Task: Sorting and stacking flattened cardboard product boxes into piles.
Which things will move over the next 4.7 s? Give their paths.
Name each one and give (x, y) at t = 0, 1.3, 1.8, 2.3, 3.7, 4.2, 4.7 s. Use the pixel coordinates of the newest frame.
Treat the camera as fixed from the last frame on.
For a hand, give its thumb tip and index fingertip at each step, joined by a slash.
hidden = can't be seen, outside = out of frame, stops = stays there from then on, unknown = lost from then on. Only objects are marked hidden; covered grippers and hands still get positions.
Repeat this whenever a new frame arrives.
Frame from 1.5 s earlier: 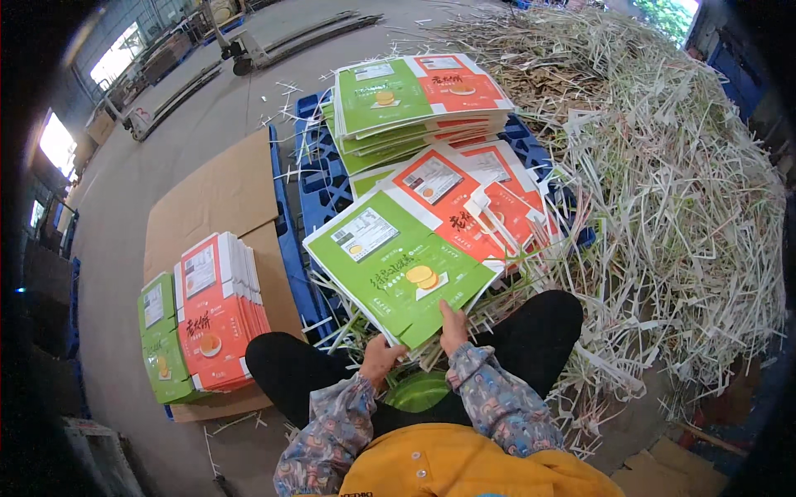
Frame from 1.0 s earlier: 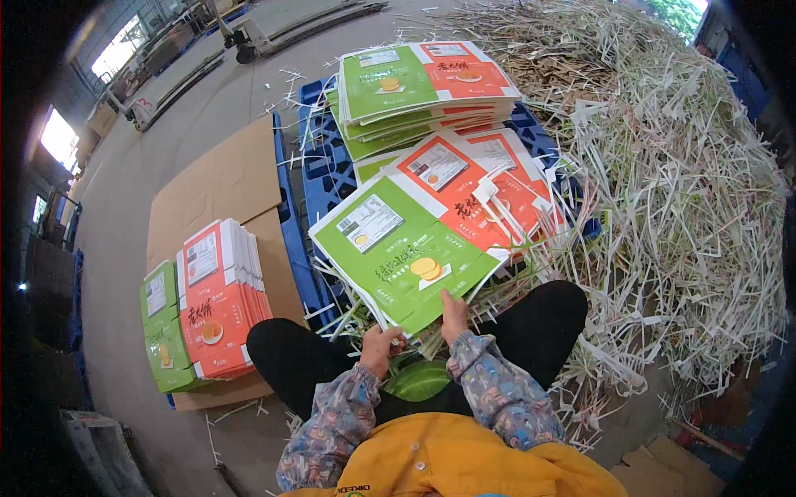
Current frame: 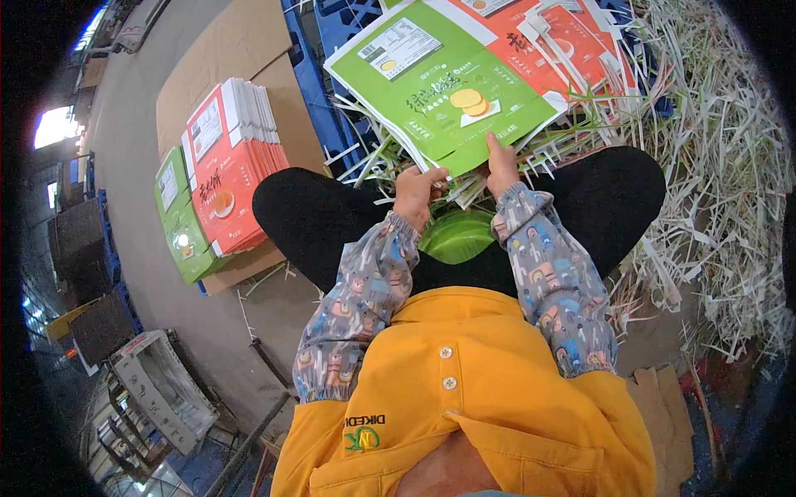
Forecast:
green flattened cardboard boxes: (439, 84) (440, 87) (437, 88) (440, 89) (437, 90) (449, 56) (435, 78)
left hand: (443, 171)/(442, 169) (443, 178)/(440, 168) (441, 174)/(436, 163) (446, 168)/(443, 161) (434, 158)/(431, 159) (439, 145)/(440, 132) (434, 146)/(434, 138)
right hand: (487, 136)/(485, 135) (493, 150)/(494, 151) (489, 149)/(497, 154) (503, 166)/(511, 162) (517, 159)/(525, 155) (483, 158)/(480, 152) (502, 138)/(487, 132)

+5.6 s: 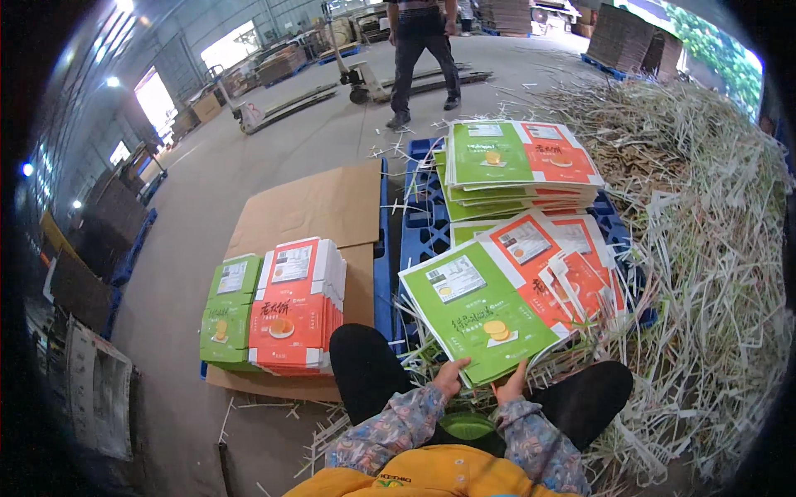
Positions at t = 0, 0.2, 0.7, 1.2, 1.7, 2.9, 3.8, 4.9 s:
green flattened cardboard boxes: (478, 312) (479, 307) (498, 297) (473, 309) stops
left hand: (467, 358)/(471, 356) (468, 354)/(471, 351) (483, 346)/(487, 341) (462, 356)/(465, 352) (466, 358)/(469, 354) (463, 362)/(467, 358) (459, 370)/(452, 364) (471, 389)/(455, 352)
right hand: (524, 358)/(509, 351) (524, 364)/(514, 359) (534, 372)/(526, 368) (523, 361)/(509, 357) (518, 353)/(506, 348) (507, 352)/(499, 349) (497, 357)/(492, 356) (501, 359)/(499, 357)

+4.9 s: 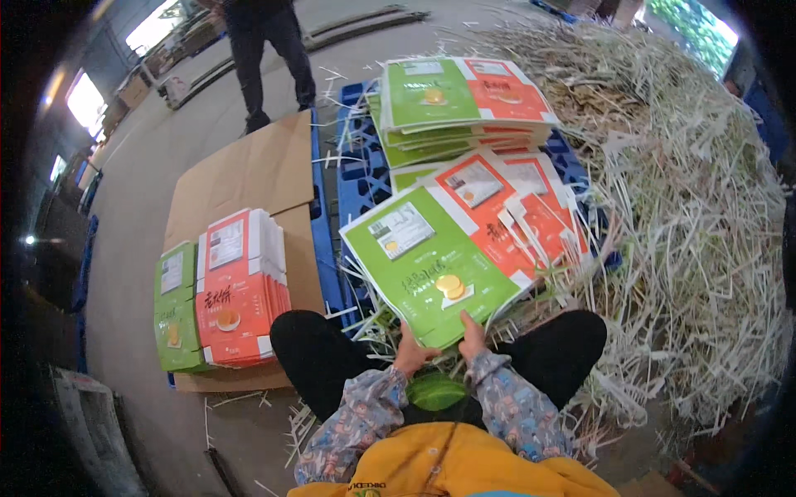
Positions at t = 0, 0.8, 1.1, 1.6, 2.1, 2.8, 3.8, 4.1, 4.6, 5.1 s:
left hand: (438, 352)/(414, 314) (427, 346)/(416, 318) (420, 333)/(408, 327) (419, 335)/(417, 329) (410, 336)/(409, 333) (406, 337)/(404, 332) (413, 325)/(413, 324) (414, 325)/(413, 323) (418, 325)/(418, 322) (420, 321)/(420, 322)
right hand: (464, 315)/(461, 312) (460, 331)/(469, 308) (465, 312)/(464, 307) (467, 311)/(464, 309) (470, 311)/(467, 307) (466, 313)/(465, 308) (464, 313)/(465, 307) (471, 311)/(469, 307) stops

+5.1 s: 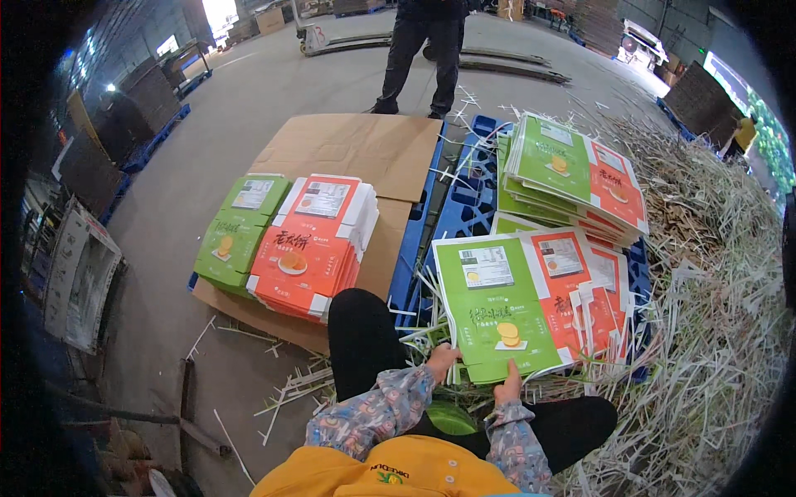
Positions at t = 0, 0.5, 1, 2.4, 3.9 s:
left hand: (463, 352)/(460, 353) (460, 354)/(458, 354) (457, 352)/(455, 353) (463, 349)/(460, 351) (446, 345)/(446, 346)
right hand: (512, 362)/(509, 358) (511, 362)/(507, 357) (510, 362)/(504, 359) (498, 372)/(508, 357) (498, 365)/(503, 357)

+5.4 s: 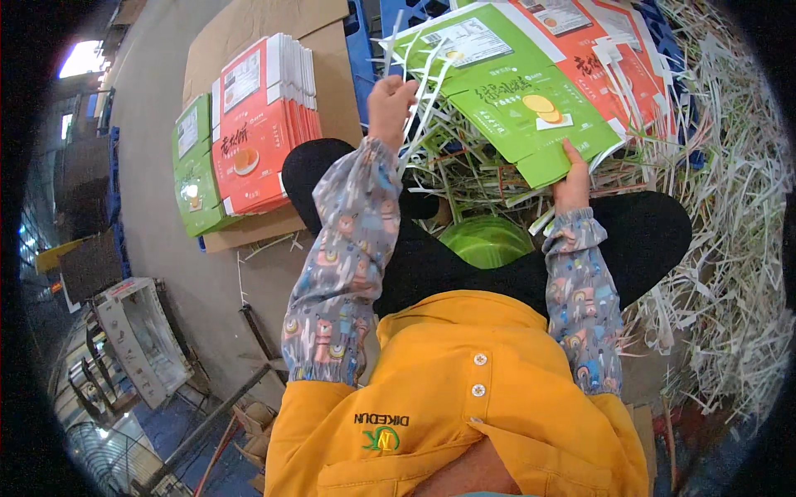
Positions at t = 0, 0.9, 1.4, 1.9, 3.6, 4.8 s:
green flattened cardboard boxes: (512, 89) (500, 89) (503, 91) (505, 102) (520, 117) (458, 92)
orange flattened cardboard boxes: (585, 56) (585, 56) (585, 56) (585, 56) (553, 31) (556, 50)
white cardboard trim strips: (423, 84) (399, 71) (408, 78) hidden (389, 35) hidden
left hand: (414, 84)/(406, 86) (388, 76)/(373, 83) (391, 61)/(394, 69) (406, 3)/outside (365, 30)/(361, 35) (436, 133)/(437, 127)
right hand: (566, 140)/(560, 134) (575, 142)/(565, 137) (581, 145)/(568, 141) (576, 152)/(568, 149) (613, 167)/(594, 163) (600, 143)/(592, 140)

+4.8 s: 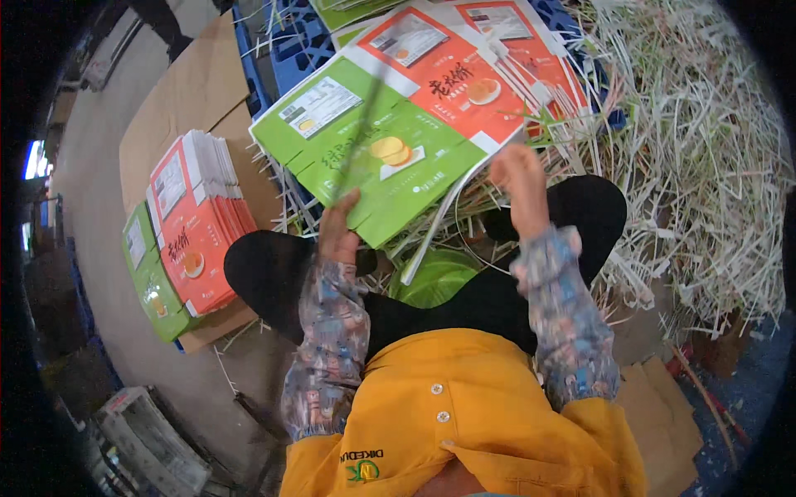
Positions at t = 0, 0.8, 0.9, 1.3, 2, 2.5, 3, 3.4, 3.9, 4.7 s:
green flattened cardboard boxes: (367, 147) (362, 142) (351, 154) (299, 198) (143, 117) (44, 188) (276, 42) (414, 156) (412, 139) (381, 146)
orange flattened cardboard boxes: (445, 77) (429, 59) (454, 65) (445, 99) (480, 93) (451, 104) (473, 112) stops
left hand: (356, 193)/(356, 186) (352, 190)/(351, 182) (325, 190)/(328, 180) (206, 243)/(220, 225) (79, 298)/(76, 262) unknown
right hand: (509, 153)/(502, 152) (465, 140)/(475, 133) (498, 132)/(500, 129) (507, 145)/(510, 144) (511, 154)/(514, 152) (510, 151)/(515, 156) (526, 155)/(534, 147) (506, 163)/(497, 157) (480, 159)/(476, 131) (513, 114)/(501, 97)

